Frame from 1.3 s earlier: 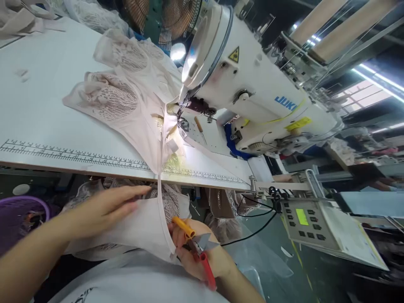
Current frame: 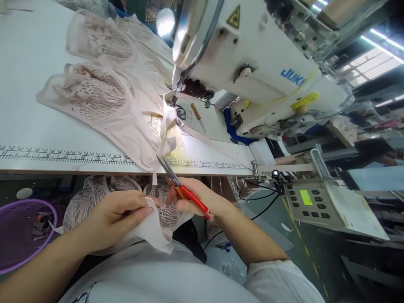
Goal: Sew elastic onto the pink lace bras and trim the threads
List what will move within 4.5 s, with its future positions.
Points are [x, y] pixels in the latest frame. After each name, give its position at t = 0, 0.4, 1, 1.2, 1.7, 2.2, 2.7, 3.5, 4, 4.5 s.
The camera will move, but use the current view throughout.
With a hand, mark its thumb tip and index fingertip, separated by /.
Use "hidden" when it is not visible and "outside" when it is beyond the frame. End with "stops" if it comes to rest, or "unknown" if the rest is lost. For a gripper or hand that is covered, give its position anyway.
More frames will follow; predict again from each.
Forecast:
red and orange scissors: [180, 189] [190, 194] [190, 198] [193, 197] [185, 197] [186, 203] [177, 203] [219, 219] [196, 208] [196, 212]
pink lace bra: [136, 226] [168, 219] [168, 215] [168, 216] [166, 216] [166, 218] [162, 221] [174, 235] [171, 217] [170, 213]
left hand: [149, 207]/[153, 217] [166, 203]/[192, 195] [165, 201]/[169, 203] [162, 202]/[166, 199] [165, 198]/[168, 197] [167, 205]/[164, 216] [164, 205]/[168, 210] unknown
right hand: [169, 216]/[178, 201] [172, 218]/[177, 209] [174, 206]/[184, 203] [178, 205]/[190, 204] [174, 205]/[185, 204] [177, 209]/[182, 205] [166, 213]/[174, 205] [199, 235]/[201, 229] [187, 216]/[199, 214] [183, 214]/[192, 213]

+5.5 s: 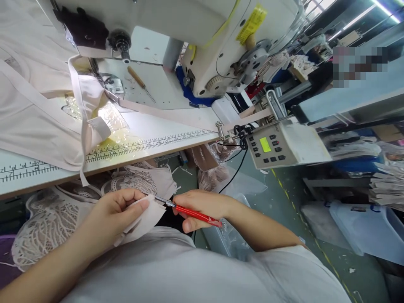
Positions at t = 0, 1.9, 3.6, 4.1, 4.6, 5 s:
red and orange scissors: [180, 209] [214, 174] [121, 239] [157, 245] [168, 232] [143, 191]
pink lace bra: [129, 221] [29, 245] [67, 204] stops
pink lace bra: [28, 122] [28, 122] [8, 258] [62, 264] [62, 269] [40, 278]
right hand: [174, 239]/[182, 218] [161, 197]/[170, 187] [104, 267]/[124, 234] [150, 257]/[152, 247] [145, 253]/[154, 242] [138, 221]/[160, 192]

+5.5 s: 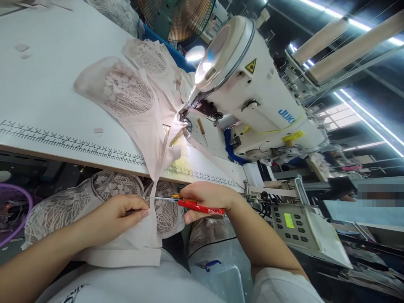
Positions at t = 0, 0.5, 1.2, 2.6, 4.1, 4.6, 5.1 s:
red and orange scissors: [183, 202] [187, 207] [191, 199] [191, 217] [201, 221] [205, 221] [200, 219]
pink lace bra: [114, 240] [134, 224] [163, 221] [150, 215] [153, 220] [149, 221] [148, 224]
left hand: [151, 211]/[148, 223] [155, 208]/[150, 220] [166, 209]/[175, 221] [160, 198]/[154, 193] [161, 202]/[162, 204] [162, 196]/[160, 186] [183, 215]/[176, 223]
right hand: [180, 226]/[195, 207] [184, 235]/[195, 211] [182, 216]/[182, 208] [180, 235]/[186, 215] [185, 221]/[189, 222] [192, 229]/[194, 228] [189, 227]/[194, 223]

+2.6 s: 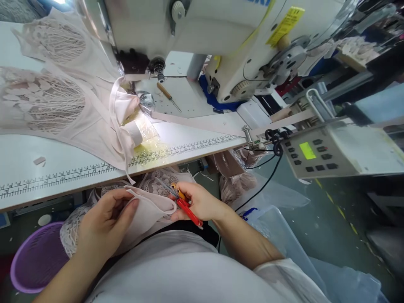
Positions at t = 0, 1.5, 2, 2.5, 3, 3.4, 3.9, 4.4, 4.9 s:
red and orange scissors: [180, 201] [190, 201] [191, 202] [186, 202] [184, 199] [187, 214] [188, 215] [190, 211] [179, 200]
pink lace bra: [136, 219] [142, 220] [137, 223] [139, 226] [141, 230] [137, 227] [137, 228] [137, 228] [141, 210]
left hand: [136, 200]/[130, 197] [132, 207]/[131, 208] [129, 200]/[125, 190] [165, 205]/[164, 215] [163, 207]/[154, 218] [163, 206]/[153, 217] [159, 201]/[152, 211] [160, 203]/[150, 209] [161, 213]/[154, 181]
right hand: [167, 227]/[177, 201] [169, 211]/[179, 208] [171, 220]/[181, 213] [167, 220]/[182, 207] [170, 224]/[168, 212] [189, 247]/[190, 224] [194, 233]/[200, 222] [181, 227]/[203, 215] [155, 213]/[171, 203]

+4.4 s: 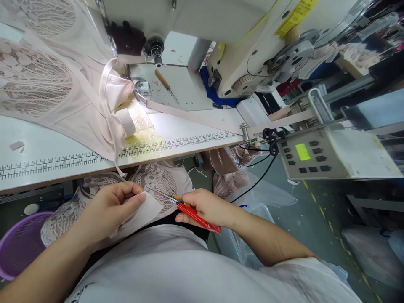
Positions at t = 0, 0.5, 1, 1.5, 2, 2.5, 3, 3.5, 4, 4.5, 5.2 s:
red and orange scissors: [182, 206] [171, 195] [246, 169] [275, 170] [93, 116] [139, 159] [176, 238] [149, 230] [159, 223] [142, 195] [146, 197]
pink lace bra: [126, 221] [132, 202] [68, 221] [135, 187] stops
pink lace bra: [54, 91] [54, 91] [54, 91] [54, 91] [68, 101] outside [107, 237] [96, 248] [109, 239] [104, 240] [99, 243]
left hand: [150, 198]/[140, 203] [151, 207]/[146, 174] unknown
right hand: [171, 222]/[194, 211] [144, 208]/[162, 197] [192, 183]/[205, 184] [248, 162]/[254, 160] [104, 132]/[112, 123] [92, 194]/[123, 181] [160, 260]/[171, 245] [133, 243]/[148, 232] [136, 260]/[147, 229] [148, 219]/[153, 195] [147, 220]/[159, 195]

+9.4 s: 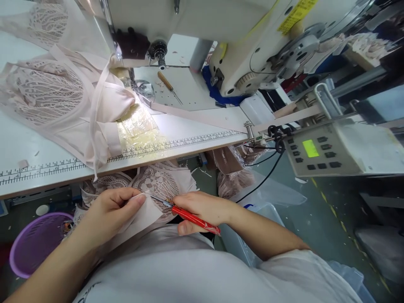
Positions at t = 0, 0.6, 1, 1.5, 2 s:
right hand: [174, 228]/[185, 214] [172, 223]/[187, 213] [178, 224]/[184, 215] [176, 232]/[187, 216] [167, 221]/[188, 212]

